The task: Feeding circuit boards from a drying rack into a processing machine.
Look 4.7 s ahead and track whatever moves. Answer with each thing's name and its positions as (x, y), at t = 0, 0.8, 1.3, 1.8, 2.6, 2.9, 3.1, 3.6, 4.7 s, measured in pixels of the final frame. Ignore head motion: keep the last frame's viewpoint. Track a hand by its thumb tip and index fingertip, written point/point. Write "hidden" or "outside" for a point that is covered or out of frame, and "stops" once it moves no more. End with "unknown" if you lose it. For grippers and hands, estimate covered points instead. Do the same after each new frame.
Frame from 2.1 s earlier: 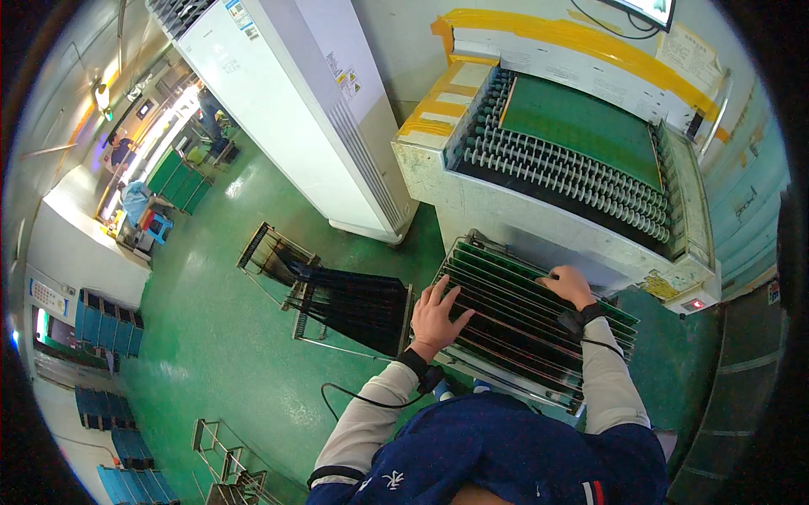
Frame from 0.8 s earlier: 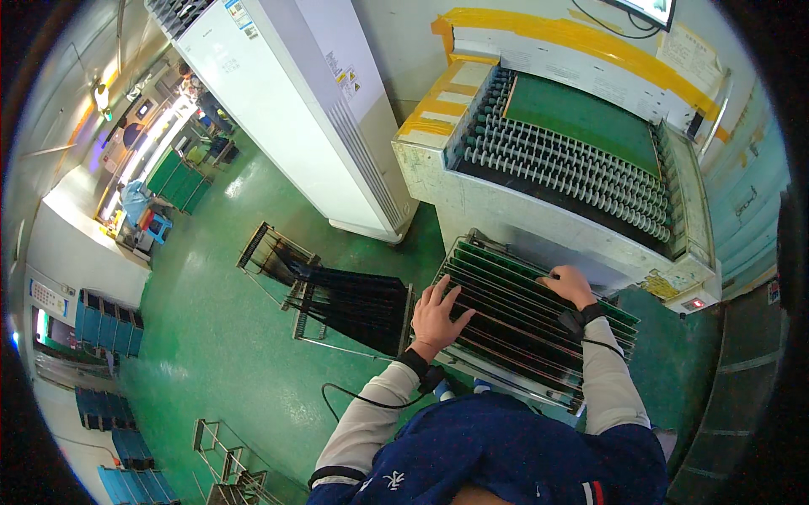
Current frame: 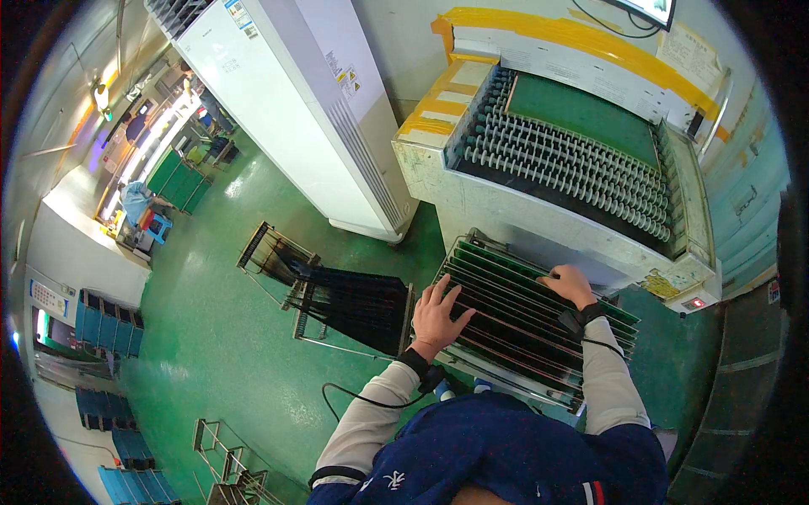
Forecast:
green circuit board: (537, 275) (537, 275) (537, 275) (537, 275) (537, 275) (537, 275) (537, 275) (539, 274) (618, 137)
right hand: (538, 280)/(552, 280) (538, 280)/(552, 279) (538, 280)/(553, 279) (538, 279)/(552, 279) (538, 279)/(552, 279) (538, 279)/(551, 279) (539, 279)/(551, 278) (539, 282)/(551, 279) (691, 194)/(685, 184)

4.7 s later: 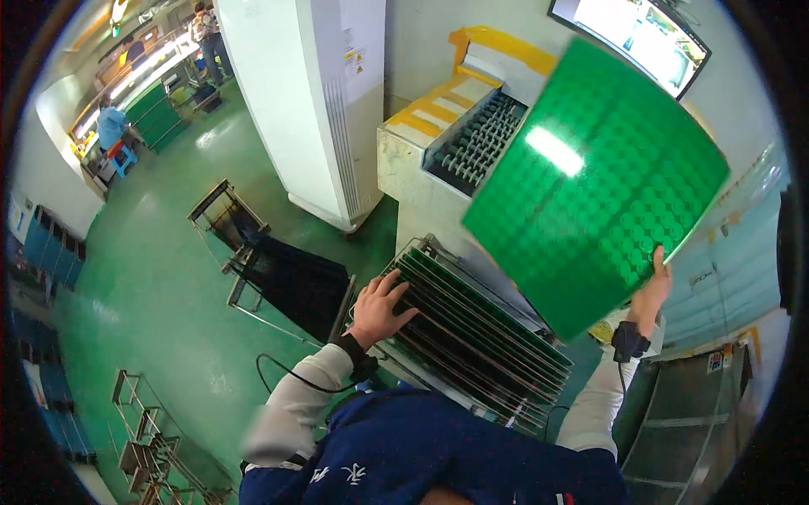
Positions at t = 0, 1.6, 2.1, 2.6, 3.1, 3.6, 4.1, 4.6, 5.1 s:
green circuit board: (597, 183) (563, 180) (553, 163) stops
right hand: (653, 250)/(649, 241) (556, 227)/(542, 231) (541, 243)/(531, 245) (478, 305)/(483, 305) (481, 298)/(493, 306) (481, 299)/(497, 302) stops

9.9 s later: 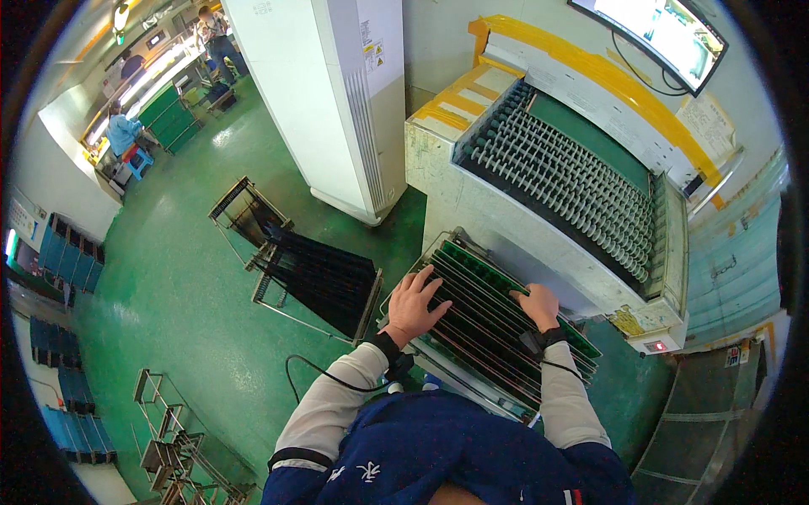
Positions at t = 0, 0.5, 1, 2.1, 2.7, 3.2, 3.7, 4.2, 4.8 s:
green circuit board: (516, 288) (518, 290) (541, 250) (599, 189) (604, 181) (610, 180) (607, 168) stops
right hand: (510, 293)/(528, 293) (514, 301)/(523, 298) (598, 275)/(606, 271) (591, 231)/(589, 232) (588, 222)/(586, 226) (590, 220)/(581, 219) (581, 235)/(570, 238) (510, 304)/(509, 302) (507, 299)/(511, 302)

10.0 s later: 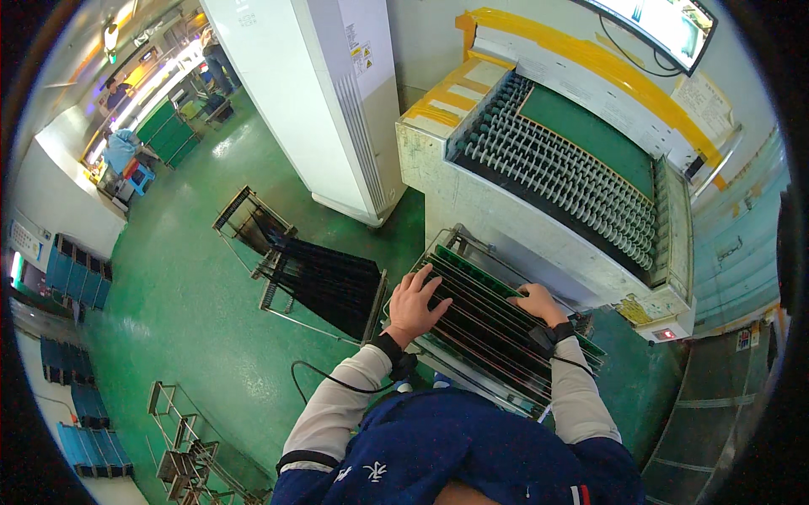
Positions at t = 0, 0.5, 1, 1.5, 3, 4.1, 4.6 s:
green circuit board: (509, 292) (509, 292) (509, 292) (509, 292) (509, 292) (589, 163) (578, 181)
right hand: (506, 300)/(516, 292) (507, 300)/(517, 293) (506, 301)/(516, 292) (506, 300)/(517, 292) (506, 300)/(516, 294) (632, 236)/(630, 232) (597, 223)/(593, 224)

